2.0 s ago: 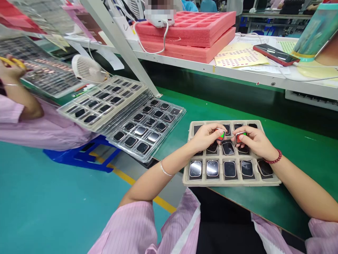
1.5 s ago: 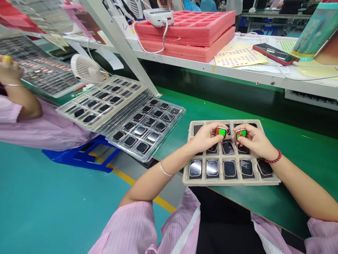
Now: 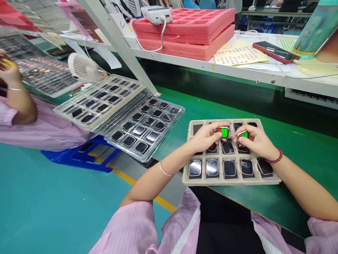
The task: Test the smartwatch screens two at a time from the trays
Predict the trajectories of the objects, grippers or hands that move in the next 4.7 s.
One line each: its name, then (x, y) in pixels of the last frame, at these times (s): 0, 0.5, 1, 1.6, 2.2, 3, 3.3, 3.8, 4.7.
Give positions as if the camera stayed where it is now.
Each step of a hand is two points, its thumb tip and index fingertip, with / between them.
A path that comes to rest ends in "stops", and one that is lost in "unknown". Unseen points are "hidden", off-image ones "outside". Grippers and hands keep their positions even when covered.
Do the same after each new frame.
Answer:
square smartwatch with pink metal case: (224, 132) (222, 131) (219, 129) (218, 129) (216, 121) (222, 131) (222, 132) (222, 131) (215, 123)
square smartwatch with pink metal case: (242, 135) (240, 134) (238, 133) (237, 131) (246, 123) (241, 133) (241, 134) (242, 132) (235, 121)
left hand: (225, 135)/(231, 125) (223, 138)/(230, 127) (223, 136)/(226, 127) (223, 138)/(225, 122) (215, 114)/(226, 126) (225, 139)/(229, 127) (224, 137)/(229, 128) (224, 136)/(228, 127) (218, 131)/(220, 120)
right hand: (236, 140)/(235, 136) (237, 141)/(234, 133) (235, 140)/(229, 127) (235, 139)/(230, 125) (252, 115)/(235, 128) (236, 140)/(234, 130) (236, 140)/(234, 131) (235, 136)/(234, 128) (229, 125)/(227, 119)

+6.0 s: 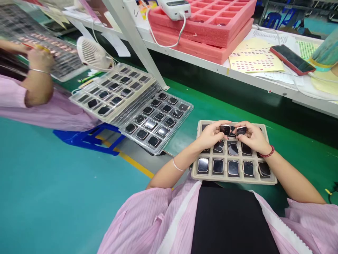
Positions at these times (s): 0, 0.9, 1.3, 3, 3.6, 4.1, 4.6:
square smartwatch with pink metal case: (225, 130) (243, 202) (224, 132) (222, 131) (223, 126) (225, 122) (225, 127)
square smartwatch with pink metal case: (241, 131) (251, 135) hidden (281, 135) (239, 124) (237, 122) (234, 127)
left hand: (225, 136)/(231, 123) (228, 205)/(255, 198) (224, 140)/(227, 125) (224, 144)/(229, 122) (229, 128)/(227, 121) (226, 127)/(227, 116) (226, 128)/(228, 116)
right hand: (237, 137)/(234, 128) (260, 135)/(244, 126) unknown

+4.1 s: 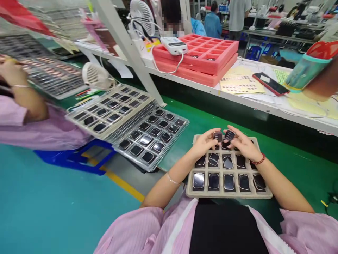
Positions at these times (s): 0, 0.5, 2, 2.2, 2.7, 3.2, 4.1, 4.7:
square smartwatch with pink metal case: (218, 137) (219, 141) (216, 140) (211, 137) (179, 123) stops
square smartwatch with pink metal case: (229, 135) (226, 140) (227, 142) (227, 141) (204, 142) hidden hidden hidden
square smartwatch with pink metal case: (213, 144) (213, 144) (213, 144) (213, 144) (213, 144) (213, 145) (220, 137) (222, 135)
square smartwatch with pink metal case: (226, 145) (226, 145) hidden hidden hidden (225, 145) (233, 137) (231, 137)
left hand: (219, 141)/(220, 130) (219, 142)/(221, 131) (218, 145)/(219, 135) (210, 136)/(211, 131) (176, 120)/(176, 118) (216, 147)/(215, 141) (222, 138)/(224, 132) (222, 137)/(223, 131)
right hand: (228, 141)/(225, 128) (227, 143)/(224, 134) (226, 147)/(220, 137) (225, 144)/(223, 138) (205, 138)/(204, 138) (228, 145)/(230, 145) (235, 138)/(229, 133) (232, 140)/(227, 133)

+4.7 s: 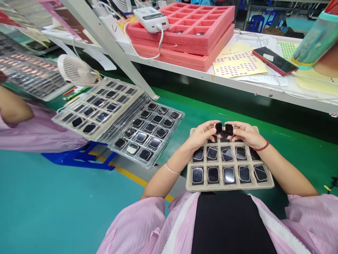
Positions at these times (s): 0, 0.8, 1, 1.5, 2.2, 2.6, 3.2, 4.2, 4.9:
left hand: (219, 129)/(221, 122) (218, 131)/(220, 123) (217, 131)/(220, 125) (218, 134)/(220, 127) (221, 133)/(220, 129) (220, 133)/(220, 129) (219, 135)/(218, 128) (219, 132)/(220, 124) (218, 132)/(220, 128)

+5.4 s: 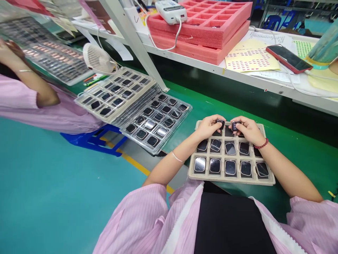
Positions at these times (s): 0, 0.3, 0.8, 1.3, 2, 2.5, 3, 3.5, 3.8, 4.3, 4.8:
left hand: (222, 125)/(225, 122) (222, 125)/(226, 122) (222, 127)/(226, 120) (221, 127)/(226, 121) (221, 128)/(227, 119) (222, 127)/(226, 120) (217, 131)/(226, 116) (221, 128)/(226, 118) (221, 127)/(225, 117) (222, 119)/(223, 122) (222, 122)/(226, 118)
right hand: (233, 125)/(231, 123) (233, 125)/(231, 123) (235, 128)/(232, 119) (233, 130)/(231, 122) (235, 132)/(231, 123) (233, 131)/(230, 123) (234, 131)/(229, 120) (231, 129)/(228, 121) (232, 129)/(228, 122) (233, 125)/(228, 124) (229, 126)/(228, 123)

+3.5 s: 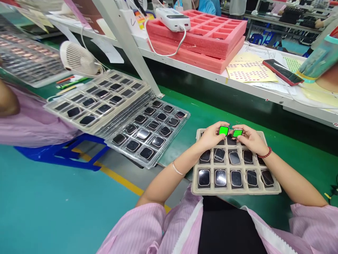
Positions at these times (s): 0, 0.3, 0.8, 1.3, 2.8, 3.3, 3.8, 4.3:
left hand: (225, 136)/(229, 126) (225, 136)/(229, 126) (227, 128)/(227, 131) (226, 130)/(229, 127) (230, 138)/(229, 130) stops
right hand: (235, 137)/(232, 129) (236, 137)/(231, 130) (237, 133)/(232, 133) (234, 134)/(232, 131) (237, 141)/(230, 132) (236, 141)/(232, 137) (237, 143)/(231, 133) (237, 142)/(229, 131)

